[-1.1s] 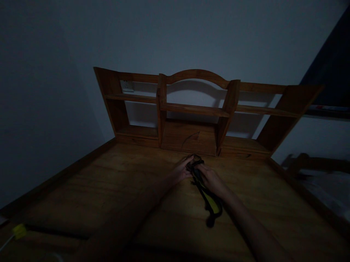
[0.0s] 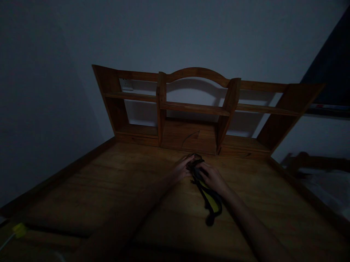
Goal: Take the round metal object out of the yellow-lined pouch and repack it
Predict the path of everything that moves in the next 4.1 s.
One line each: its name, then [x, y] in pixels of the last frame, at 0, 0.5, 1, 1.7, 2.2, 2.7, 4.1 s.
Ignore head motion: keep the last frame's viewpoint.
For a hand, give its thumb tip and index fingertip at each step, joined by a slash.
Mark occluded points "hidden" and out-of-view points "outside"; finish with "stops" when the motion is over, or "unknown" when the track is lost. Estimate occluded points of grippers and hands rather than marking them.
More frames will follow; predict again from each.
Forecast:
grey pouch with yellow lining: [207, 193] [207, 193] [206, 193] [206, 193] [205, 193] [203, 197] [205, 201]
right hand: [201, 172]/[194, 169] [200, 173]/[192, 168] [201, 172]/[194, 169] [200, 172]/[195, 170] [203, 169]/[198, 166] [206, 161]/[201, 156] [209, 167]/[205, 156]

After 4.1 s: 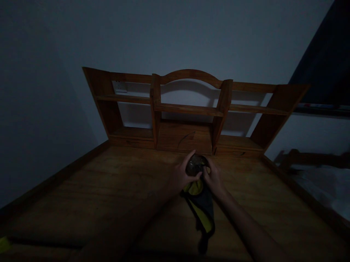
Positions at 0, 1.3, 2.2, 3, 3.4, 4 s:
grey pouch with yellow lining: [201, 202] [196, 199] stops
left hand: [201, 173]/[195, 152] [197, 169]/[194, 160] [199, 172]/[195, 162] [198, 175]/[194, 160] stops

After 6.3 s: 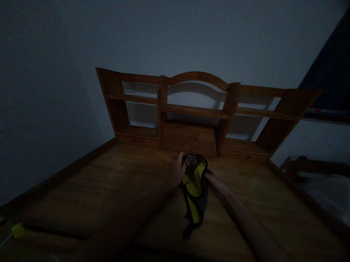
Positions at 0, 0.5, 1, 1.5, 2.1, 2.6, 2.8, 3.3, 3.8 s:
grey pouch with yellow lining: [196, 192] [196, 195] [200, 200] [205, 200] [204, 197] [204, 197] [204, 196] [202, 197] [201, 196]
round shiny metal object: [191, 163] [193, 166] [196, 170] [197, 171] [194, 168] [191, 172] [192, 169] [191, 164] [190, 161]
left hand: [187, 159]/[189, 158] [189, 162]/[189, 161] [196, 169]/[195, 166] [194, 166]/[192, 163] [193, 164]/[189, 165] [194, 168]/[196, 174] [193, 163]/[195, 169] [190, 162]/[187, 173] [187, 159]/[188, 169]
right hand: [198, 172]/[196, 166] [202, 169]/[198, 165] [202, 165]/[197, 166] [203, 164]/[198, 160] [202, 166]/[200, 157] [197, 176]/[199, 156] [198, 173]/[201, 157] [200, 169]/[199, 163] [199, 169]/[199, 166]

